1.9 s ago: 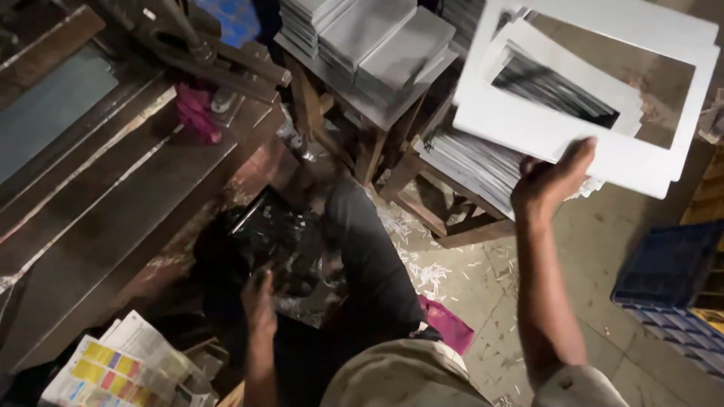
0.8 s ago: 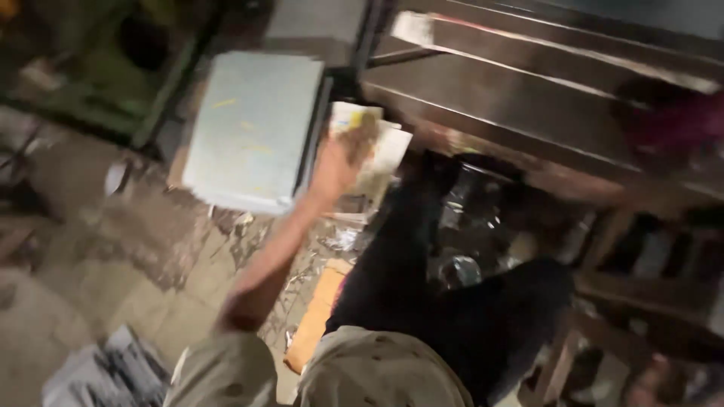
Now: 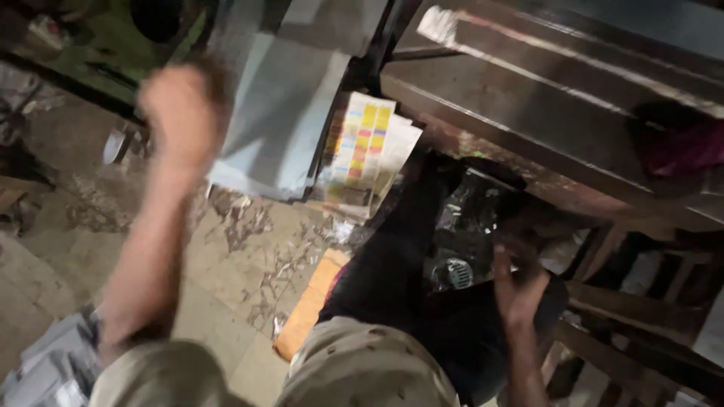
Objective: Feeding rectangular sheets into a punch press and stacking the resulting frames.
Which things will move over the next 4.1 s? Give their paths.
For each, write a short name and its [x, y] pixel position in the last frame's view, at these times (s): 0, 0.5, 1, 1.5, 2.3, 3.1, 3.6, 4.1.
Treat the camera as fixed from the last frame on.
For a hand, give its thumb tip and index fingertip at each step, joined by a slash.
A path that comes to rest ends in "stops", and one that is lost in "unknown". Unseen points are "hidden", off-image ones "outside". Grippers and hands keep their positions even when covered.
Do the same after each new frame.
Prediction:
rectangular metal sheet: [645, 20] [600, 33] [590, 75] [522, 255] [535, 293] outside outside hidden
rectangular metal sheet: [232, 85] [367, 192] [425, 163] [571, 54] [654, 20] [696, 44] stops
left hand: [209, 93]/[204, 89] [314, 208]/[302, 193] [365, 192]/[362, 190] [518, 84]/[502, 100] [624, 38]/[617, 51] [499, 249]/[504, 246] [486, 252]/[493, 249] [338, 104]/[307, 83]
right hand: [504, 247]/[512, 240] [641, 27]/[575, 64] [539, 163]/[562, 142] [514, 319]/[529, 309] [533, 353]/[522, 350] outside outside [634, 350]/[690, 342]

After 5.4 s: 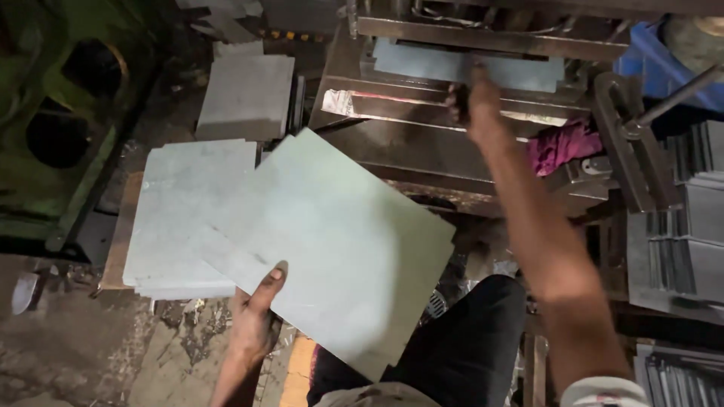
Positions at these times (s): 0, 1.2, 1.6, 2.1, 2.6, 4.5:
rectangular metal sheet: [468, 66] [466, 279] [473, 284] [479, 285] [520, 320] hidden
rectangular metal sheet: [328, 249] [455, 64] [455, 48] [466, 46] [475, 56] [475, 56]
left hand: [280, 275]/[276, 268] [445, 87]/[430, 93] [444, 55]/[434, 68] [469, 48]/[467, 65] [477, 92]/[460, 95] [248, 162]/[210, 150]
right hand: [481, 68]/[453, 94] [476, 329]/[468, 325] [477, 334]/[465, 333] [481, 338]/[468, 342] [530, 376]/[518, 366] unknown

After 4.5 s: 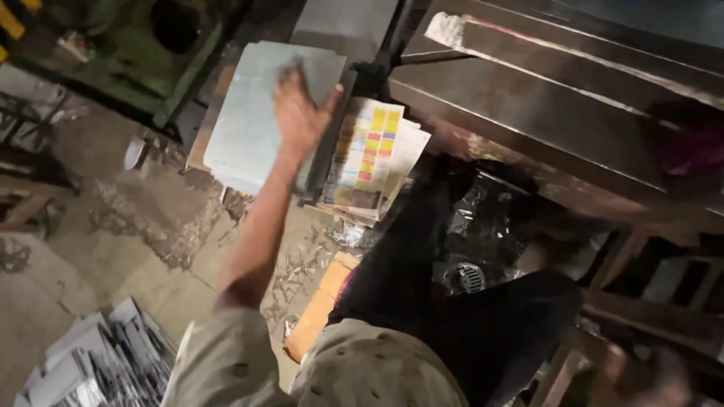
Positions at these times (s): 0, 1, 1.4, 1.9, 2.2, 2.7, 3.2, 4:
rectangular metal sheet: [656, 14] [656, 14] [635, 32] [609, 76] [583, 214] [536, 278] [566, 288] outside
rectangular metal sheet: [271, 115] [334, 126] [397, 183] [449, 169] [536, 124] [614, 19] outside [723, 8]
left hand: [343, 96]/[309, 75] [269, 168]/[262, 150] [343, 214]/[347, 212] [393, 193]/[385, 169] [475, 158]/[466, 146] [604, 35]/[578, 53] outside/[659, 26] [510, 266]/[517, 250]

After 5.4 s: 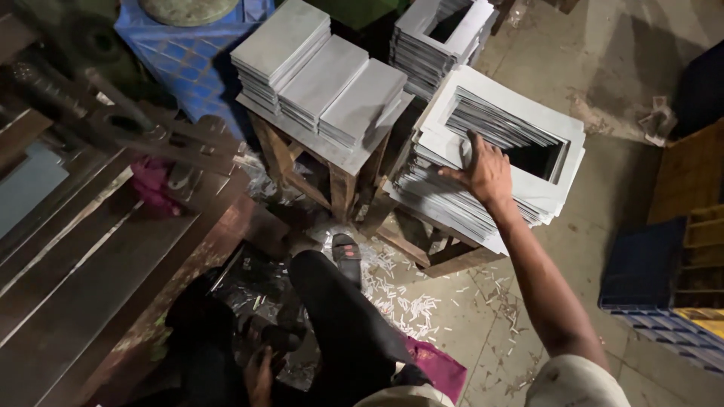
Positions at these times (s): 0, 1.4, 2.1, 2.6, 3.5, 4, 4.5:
rectangular metal sheet: [503, 138] [498, 138] [492, 142] [495, 136] [495, 139] [490, 176] [490, 176]
left hand: [268, 344]/[268, 341] [264, 346]/[266, 353] [262, 343]/[264, 345] [266, 343]/[268, 343] [261, 348]/[264, 343] [258, 349]/[263, 347] outside
right hand: [440, 177]/[474, 132] [482, 202]/[507, 152] [475, 205]/[494, 153] [536, 169]/[583, 154] [535, 169]/[576, 159] [469, 165]/[465, 160] [260, 352]/[262, 346]

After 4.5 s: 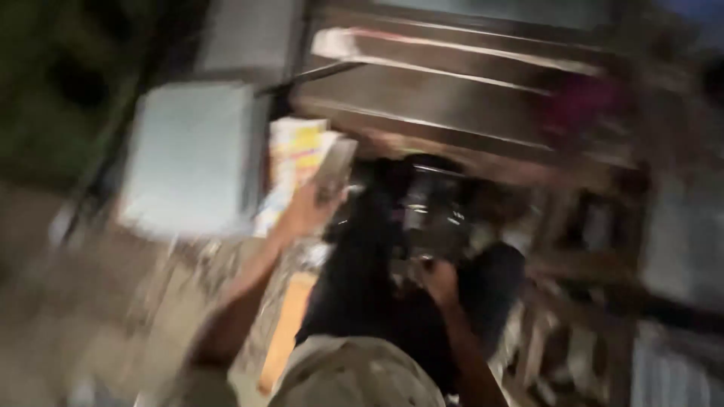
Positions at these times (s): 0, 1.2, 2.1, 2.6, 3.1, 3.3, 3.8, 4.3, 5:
rectangular metal sheet: [498, 9] [498, 9] [471, 21] [473, 173] [429, 262] [439, 273] [449, 285] [431, 279] [540, 343]
rectangular metal sheet: [190, 156] [196, 119] hidden hidden [406, 147] [474, 136] [485, 34] outside [668, 93]
left hand: [341, 190]/[338, 176] [151, 183]/[151, 172] unknown
right hand: [417, 260]/[420, 258] [447, 246]/[451, 240] [457, 44]/[444, 50] [460, 241]/[452, 233] [439, 331]/[432, 319] [456, 336]/[445, 319] [456, 331]/[453, 318] [448, 334]/[444, 319] outside/[530, 394]

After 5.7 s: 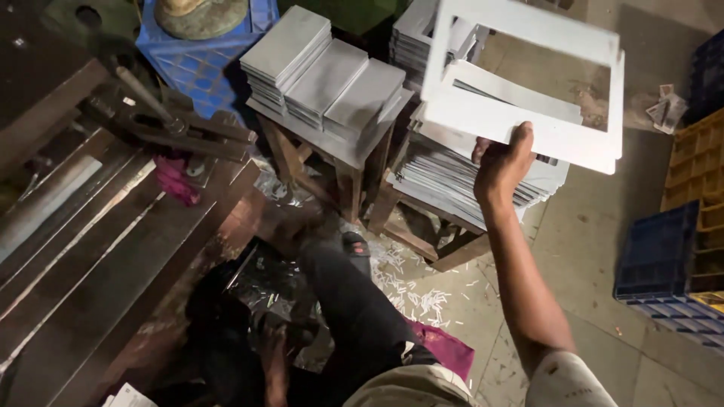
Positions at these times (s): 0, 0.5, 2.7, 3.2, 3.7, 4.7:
rectangular metal sheet: [524, 77] [494, 125] [499, 127] [499, 127] hidden hidden
rectangular metal sheet: [43, 209] [43, 209] [43, 209] [43, 209] [43, 209] outside
right hand: [532, 123]/[504, 129] [454, 148]/[491, 112] [288, 341]/[291, 328] [277, 351]/[281, 339] [281, 314]/[287, 313] outside/[9, 266]

